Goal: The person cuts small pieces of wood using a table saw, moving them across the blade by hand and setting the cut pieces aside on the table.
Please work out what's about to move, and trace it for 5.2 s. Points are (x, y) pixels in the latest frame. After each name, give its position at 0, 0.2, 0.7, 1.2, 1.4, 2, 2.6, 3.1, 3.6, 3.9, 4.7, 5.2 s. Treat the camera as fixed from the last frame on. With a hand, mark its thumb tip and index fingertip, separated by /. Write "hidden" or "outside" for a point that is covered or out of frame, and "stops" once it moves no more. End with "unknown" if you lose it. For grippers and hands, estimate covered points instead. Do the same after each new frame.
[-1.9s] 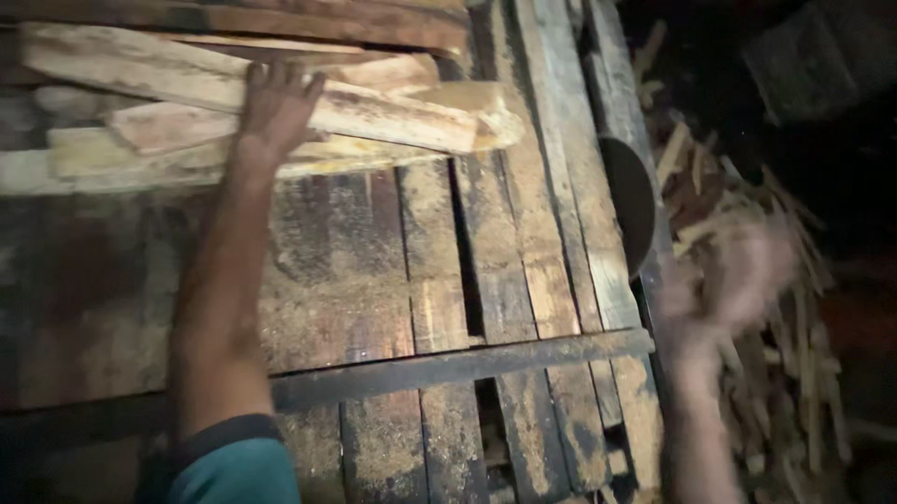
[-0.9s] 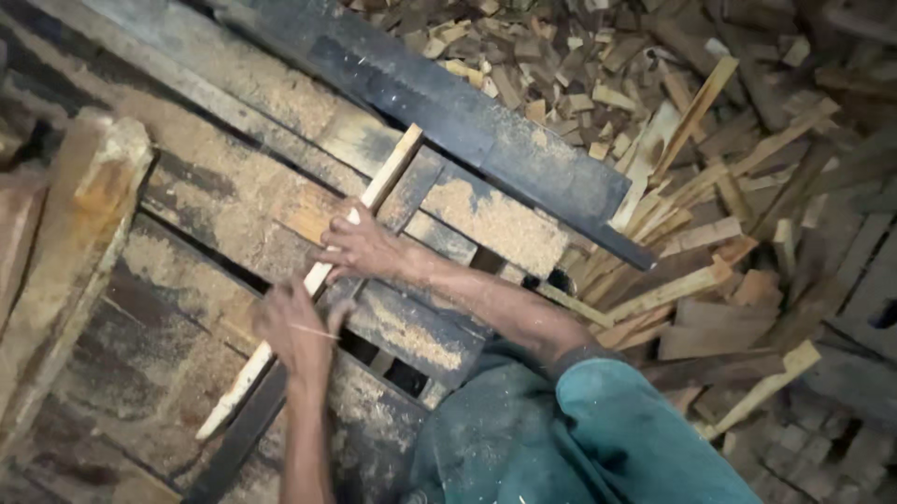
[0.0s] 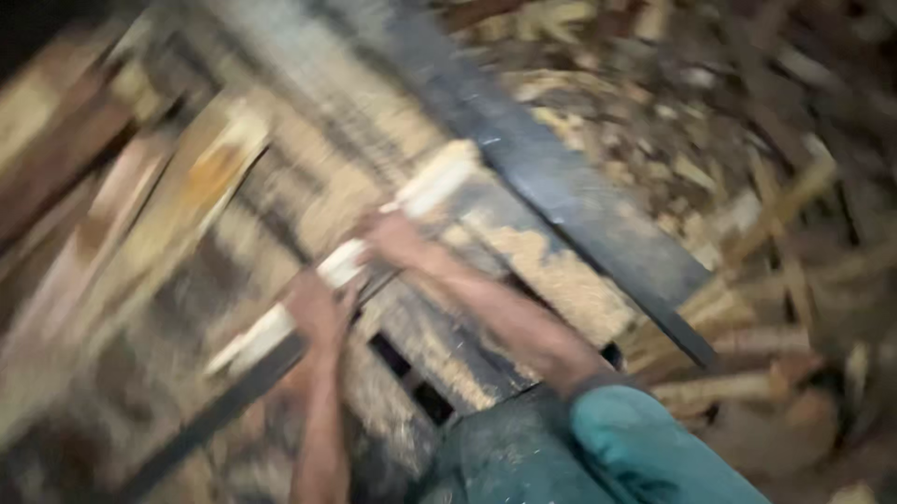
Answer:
pale tapered wooden slat: (343, 262) (354, 270) (298, 220) (362, 264) (370, 266) (342, 259) (361, 225) outside hidden hidden hidden hidden
pinkish slat with a brown patch: (91, 245) (91, 245) (91, 245) (91, 245) (91, 245) (91, 245) (91, 245) (91, 245) (103, 253) (220, 264) (344, 225) (336, 247)
wooden sliding saw table with a metal fence: (280, 252) (253, 301) (238, 376) (238, 376) (238, 376) (273, 279) (257, 251) (215, 300) (215, 300) (215, 300) (250, 261) (266, 267)
left hand: (359, 280)/(317, 274) (360, 282)/(339, 268) (336, 257)/(305, 249) (355, 305)/(310, 284) (373, 314)/(324, 287) (353, 326)/(306, 284) (364, 303)/(306, 250) (151, 224)/(93, 202) (195, 271)/(160, 243) (274, 286)/(271, 269) (348, 293)/(293, 258) (344, 266)/(311, 254)
right hand: (364, 267)/(350, 238) (400, 269)/(396, 246) (304, 244)/(302, 214) (373, 274)/(370, 243) (380, 274)/(376, 247) (352, 264)/(340, 234) (378, 232)/(366, 200) (380, 155)/(366, 126) (249, 294)/(243, 267) (278, 281)/(263, 261) (332, 256)/(329, 230) (352, 249)/(342, 228)

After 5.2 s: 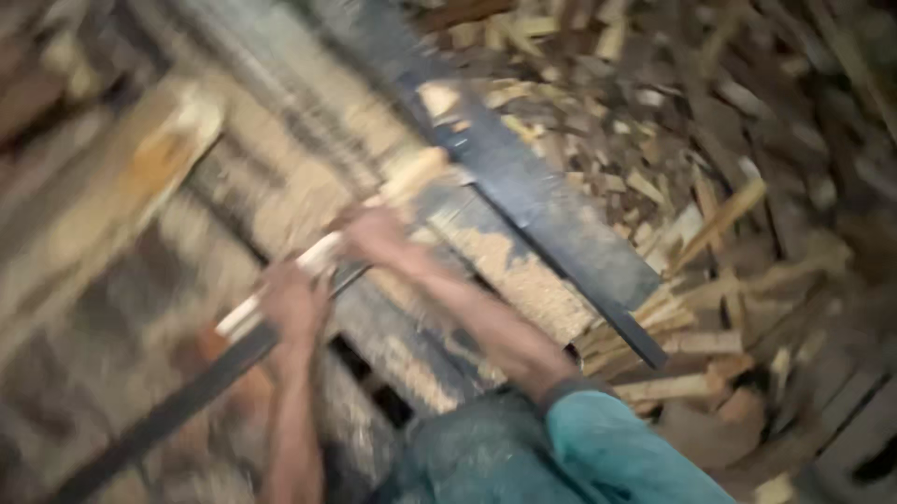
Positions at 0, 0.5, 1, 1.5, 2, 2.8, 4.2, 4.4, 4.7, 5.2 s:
pinkish slat with a brown patch: (334, 245) (248, 363) (314, 311) (233, 302) (293, 303) (292, 269) hidden hidden hidden hidden
yellowish plank with an orange stain: (112, 217) hidden hidden hidden hidden hidden (73, 231) (86, 263) (201, 278) (272, 274)
wooden sliding saw table with a metal fence: (245, 273) (192, 396) (192, 396) (192, 396) (192, 396) (220, 334) (197, 291) stops
dark metal side plate with a handle: (491, 147) (491, 147) (491, 147) (491, 147) (491, 147) (491, 147) hidden hidden (471, 154) (471, 154)
left hand: (332, 269)/(297, 257) (343, 263)/(330, 262) (361, 290)/(346, 291) (387, 290)/(377, 269) (373, 327)/(309, 288) (356, 311)/(305, 293) (104, 227)/(27, 181) (109, 252)/(55, 209) (177, 285)/(173, 259) (275, 273)/(265, 265)
right hand: (341, 250)/(330, 229) (350, 255)/(353, 216) (428, 305)/(427, 310) (294, 284)/(306, 264) (346, 288)/(337, 271) (329, 284)/(321, 254) unknown

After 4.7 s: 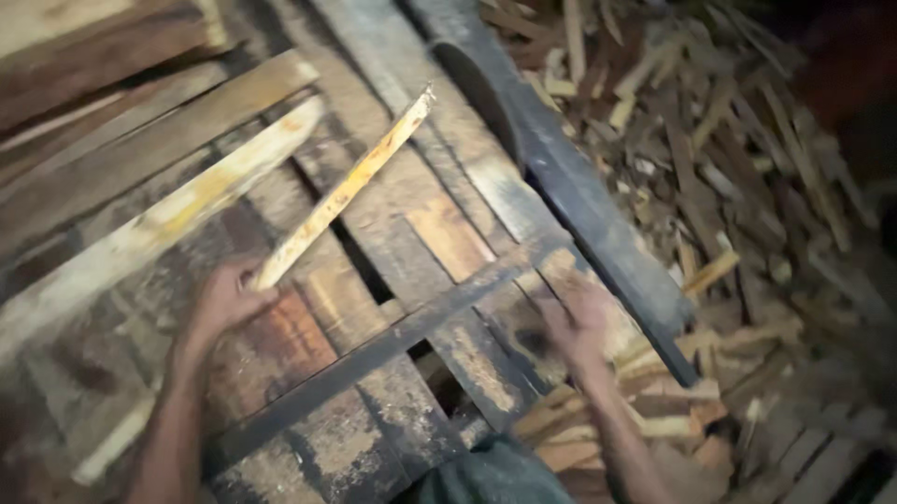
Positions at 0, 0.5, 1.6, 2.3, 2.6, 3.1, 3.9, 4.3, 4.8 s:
yellowish plank with an orange stain: (259, 280) (366, 273) (423, 259) (385, 264) (386, 280) (332, 215) (387, 282) (397, 265) (417, 240)
wooden sliding saw table with a metal fence: (287, 301) (287, 301) (308, 276) (291, 286) (328, 331) stops
left hand: (271, 291)/(263, 265) (368, 284)/(352, 275) (426, 313)/(386, 264) (412, 278)/(379, 240) (411, 274)/(399, 259) (388, 273)/(379, 250) (404, 337)/(336, 304) (407, 319)/(345, 295) (404, 304)/(331, 288)
right hand: (546, 303)/(555, 293) (395, 261)/(393, 228) (441, 260)/(441, 230) (437, 241)/(430, 213) (493, 273)/(508, 242) (411, 227)/(415, 190) (395, 293)/(394, 265) (412, 264)/(410, 233) (420, 253)/(417, 221)

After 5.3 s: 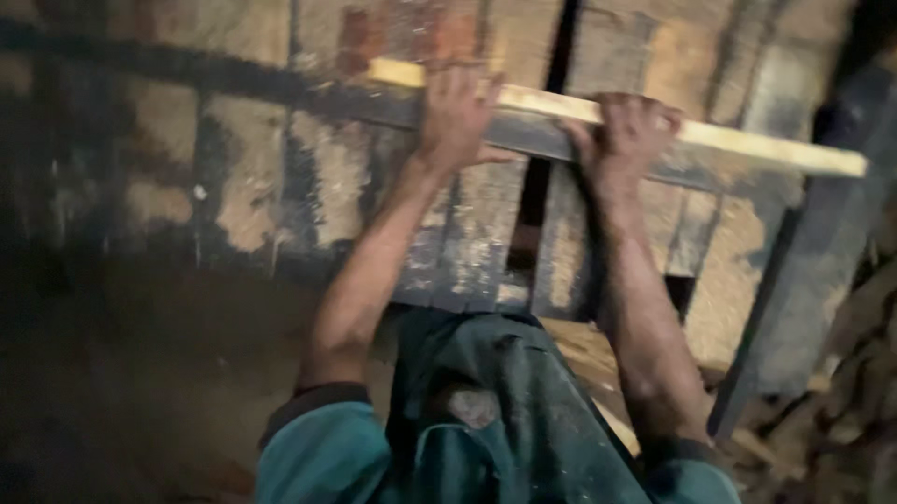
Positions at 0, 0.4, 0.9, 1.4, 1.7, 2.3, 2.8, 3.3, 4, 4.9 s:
yellowish plank with an orange stain: (617, 119) (569, 104) (550, 94) (566, 115) (594, 116) (629, 55) (719, 256) hidden hidden hidden
long pale slat with rounded ends: outside outside outside outside outside outside outside outside (590, 95) (678, 40)
wooden sliding saw table with a metal fence: (406, 63) (406, 63) (406, 63) (406, 63) (406, 63) outside (475, 20) (406, 55) (406, 55) outside
left hand: (512, 164)/(496, 74) (515, 162)/(490, 75) (506, 95)/(488, 69) (505, 131)/(503, 87) (525, 162)/(510, 85) (511, 121)/(496, 11) (535, 203)/(554, 139) outside (634, 116)/(601, 120) (625, 134)/(675, 35)
right hand: (562, 123)/(596, 101) (567, 122)/(605, 95) (553, 112)/(592, 89) (575, 124)/(605, 96) (599, 123)/(637, 93) (598, 70)/(636, 33) (633, 251)/(670, 231) (706, 452)/(739, 462) (646, 155)/(698, 107) (707, 93)/(753, 64)

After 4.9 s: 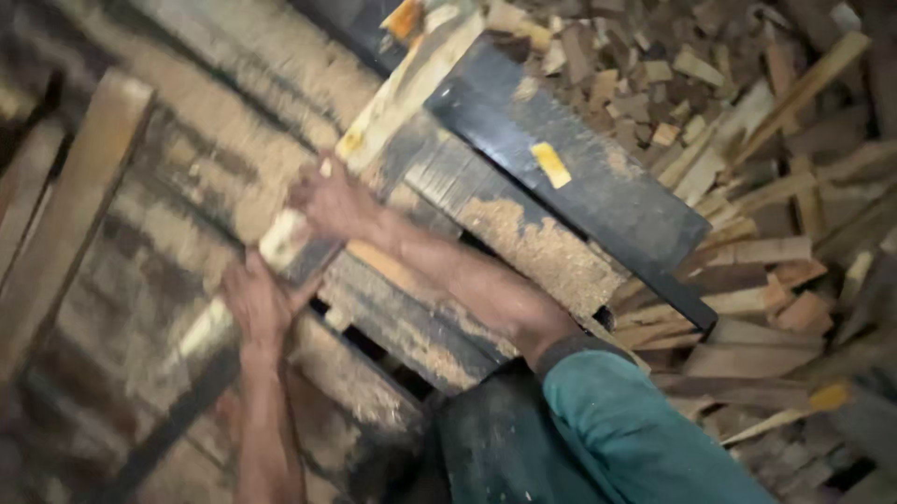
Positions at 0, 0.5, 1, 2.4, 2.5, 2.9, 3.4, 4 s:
long pale slat with rounded ends: (325, 189) (349, 249) (347, 218) (381, 259) (368, 258) (300, 200) (386, 206) hidden
brown wooden slat: (67, 224) (67, 224) (67, 224) (67, 224) (67, 224) (67, 224) (67, 224) (12, 313)
wooden sliding saw table with a metal fence: (217, 266) (229, 317) (330, 330) (330, 330) (313, 313) (251, 230) (242, 309) (224, 355)
left hand: (320, 279)/(255, 243) (363, 286)/(322, 273) (298, 302)/(272, 292) (362, 335)/(315, 315) (347, 339)/(293, 315) (314, 288)/(243, 240) (312, 312)/(282, 267) (115, 278)/(47, 269)
right hand: (297, 236)/(294, 203) (359, 252)/(353, 229) (345, 270)/(322, 233) (340, 288)/(328, 264) (331, 284)/(317, 258) (291, 211)/(284, 180) (377, 212)/(373, 187) (261, 273)/(262, 256)

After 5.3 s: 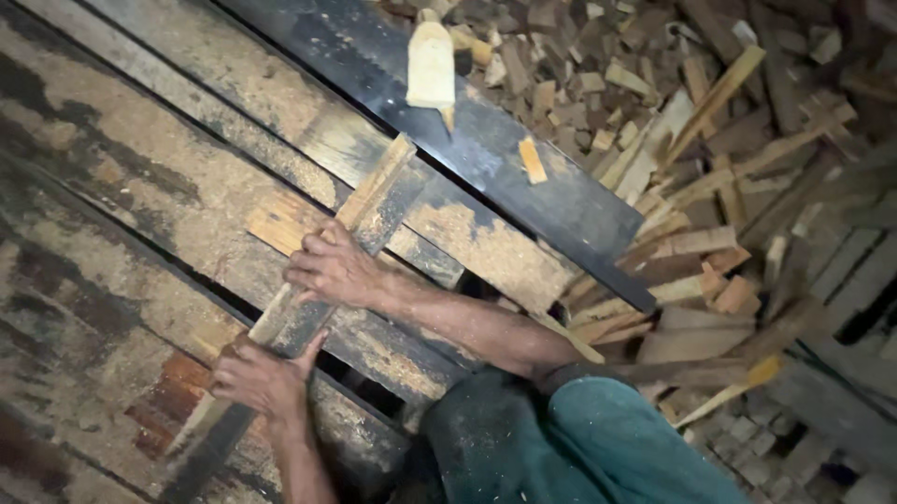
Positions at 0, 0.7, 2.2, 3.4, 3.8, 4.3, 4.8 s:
brown wooden slat: (294, 294) (319, 291) (398, 227) (365, 191) hidden hidden hidden
short yellow wooden slat: hidden hidden hidden hidden outside outside (195, 325)
wooden sliding saw table with a metal fence: (196, 301) (233, 370) (249, 415) (153, 370) (66, 410) (32, 385) (92, 348)
left hand: (318, 331)/(244, 340) (318, 340)/(304, 354) (361, 362)/(286, 356) (298, 374)/(237, 327) outside outside (208, 326)/(190, 311)
right hand: (297, 304)/(285, 274) (339, 292)/(327, 279) (349, 309)/(335, 287) (336, 273)/(313, 245) (158, 167)/(113, 132) (239, 338)/(225, 328) (240, 328)/(174, 337)

